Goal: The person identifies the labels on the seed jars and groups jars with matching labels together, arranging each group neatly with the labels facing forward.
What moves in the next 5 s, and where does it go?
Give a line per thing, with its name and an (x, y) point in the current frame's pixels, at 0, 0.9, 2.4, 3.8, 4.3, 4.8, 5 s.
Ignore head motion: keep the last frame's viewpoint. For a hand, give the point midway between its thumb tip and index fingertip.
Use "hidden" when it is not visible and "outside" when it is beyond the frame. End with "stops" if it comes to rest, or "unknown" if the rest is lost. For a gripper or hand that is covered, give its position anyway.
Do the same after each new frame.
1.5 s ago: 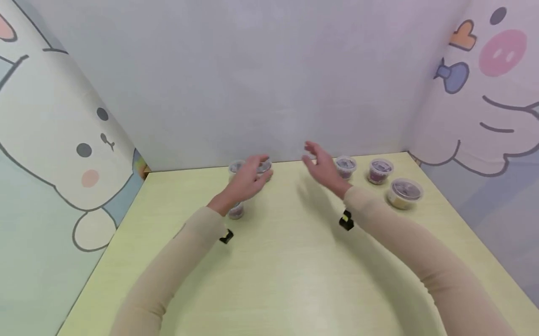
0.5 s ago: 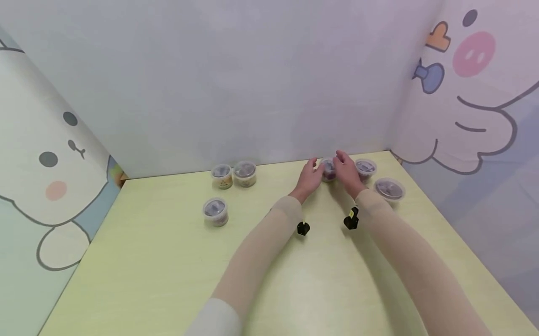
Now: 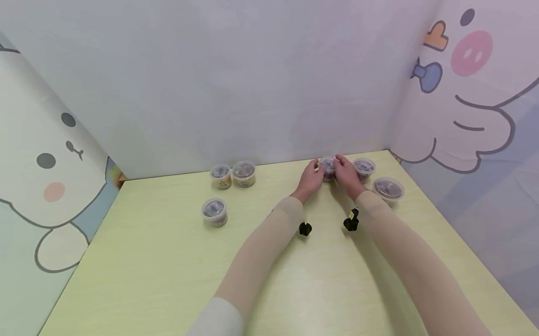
small seed jar with purple label: (328, 168) (325, 169) (273, 184) (267, 194) stops
left hand: (323, 161) (320, 160) (267, 170) (262, 181) (258, 183) stops
right hand: (338, 156) (335, 158) (283, 173) (275, 183) (272, 181) stops

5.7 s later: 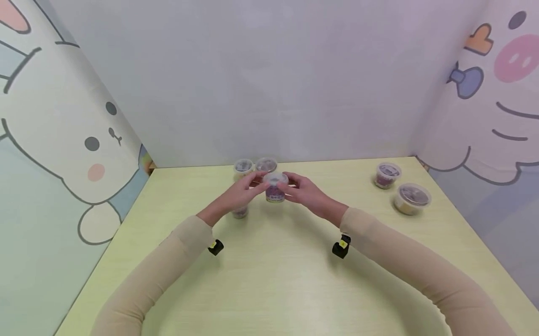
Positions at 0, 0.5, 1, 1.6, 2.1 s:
small seed jar with purple label: (275, 187) (267, 194) (264, 198) stops
left hand: (268, 179) (263, 192) (257, 196) stops
right hand: (279, 180) (267, 191) (264, 195) stops

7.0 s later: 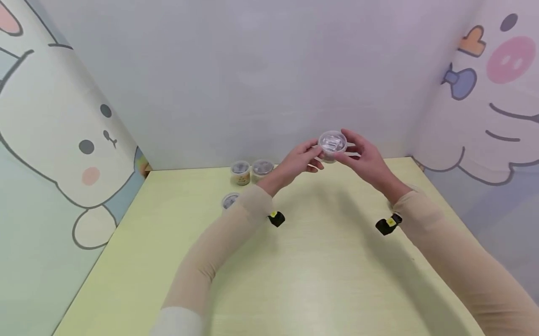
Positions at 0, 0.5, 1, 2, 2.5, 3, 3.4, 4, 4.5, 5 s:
small seed jar with purple label: (332, 147) (303, 152) (289, 172) (289, 177) (287, 179) (286, 184) (286, 195) (284, 201) stops
left hand: (326, 143) (294, 149) (283, 161) (283, 167) (280, 170) (278, 175) (279, 190) (277, 196) (277, 197) (294, 188)
right hand: (340, 142) (312, 143) (296, 159) (296, 164) (296, 167) (294, 175) (292, 189) (289, 196) (289, 194) (305, 185)

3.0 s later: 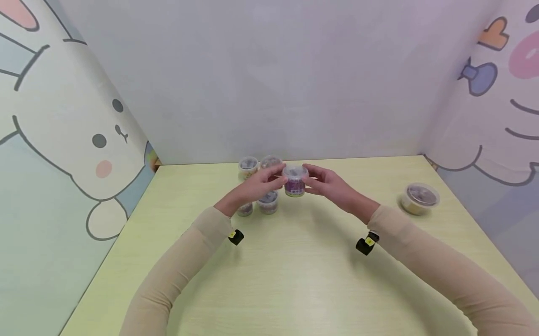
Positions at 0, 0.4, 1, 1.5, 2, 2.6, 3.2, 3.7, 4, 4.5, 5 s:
small seed jar with purple label: (295, 181) (294, 192) (292, 198) stops
wide seed jar with yellow label: (419, 198) (419, 198) (419, 198) (419, 198) (419, 198) (419, 198) (422, 196) (419, 197) (408, 194) (369, 178) (319, 164)
left hand: (287, 172) (287, 187) (286, 193) (286, 194) (303, 185) (412, 181) (415, 181) (415, 183) (401, 181) (359, 167) (308, 153)
right hand: (303, 172) (301, 187) (298, 193) (297, 191) (314, 183) (439, 182) (445, 195) (440, 195) (431, 187) (385, 168) (333, 152)

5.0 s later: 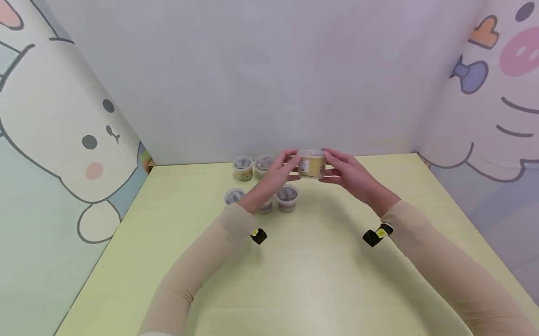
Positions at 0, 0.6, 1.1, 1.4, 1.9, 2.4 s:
wide seed jar with yellow label: (311, 164) (295, 168) (296, 171) (294, 169) (292, 170) (293, 154)
left hand: (301, 153) (283, 159) (290, 160) (283, 154) (282, 156) (284, 143)
right hand: (325, 152) (307, 155) (305, 158) (308, 157) (303, 158) (304, 142)

